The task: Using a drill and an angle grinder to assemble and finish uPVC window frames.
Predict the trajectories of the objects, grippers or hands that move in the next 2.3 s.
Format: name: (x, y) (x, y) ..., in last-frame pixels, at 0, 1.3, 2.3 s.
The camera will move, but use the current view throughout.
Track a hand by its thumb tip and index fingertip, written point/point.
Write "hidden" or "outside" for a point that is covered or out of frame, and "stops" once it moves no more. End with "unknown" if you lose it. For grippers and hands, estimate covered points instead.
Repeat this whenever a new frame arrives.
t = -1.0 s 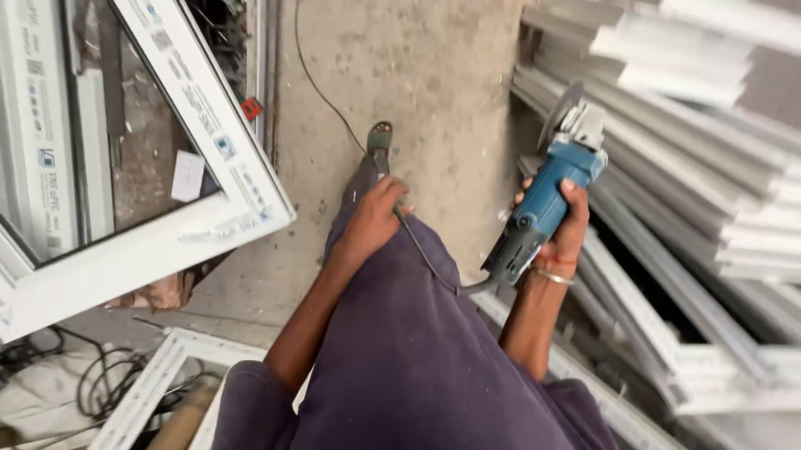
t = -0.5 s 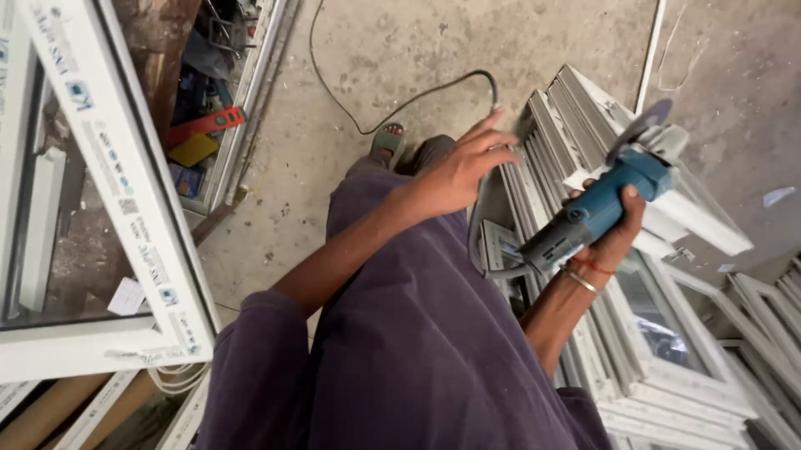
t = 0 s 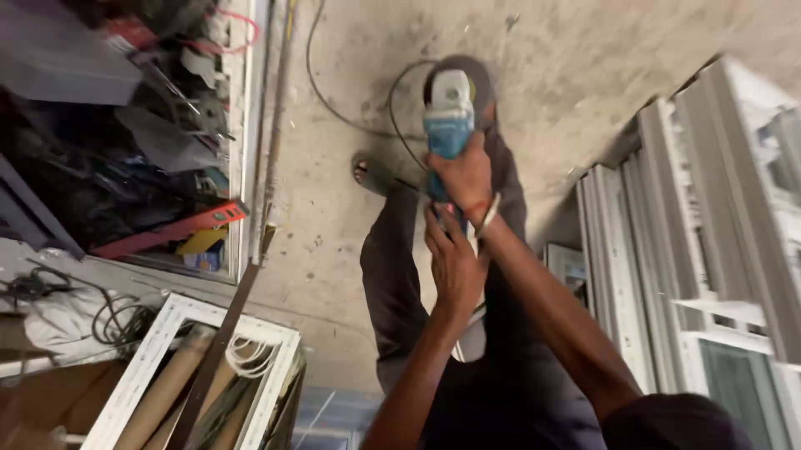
left hand: (483, 254)/(436, 216) (323, 124)/(300, 113) (340, 329)/(345, 322)

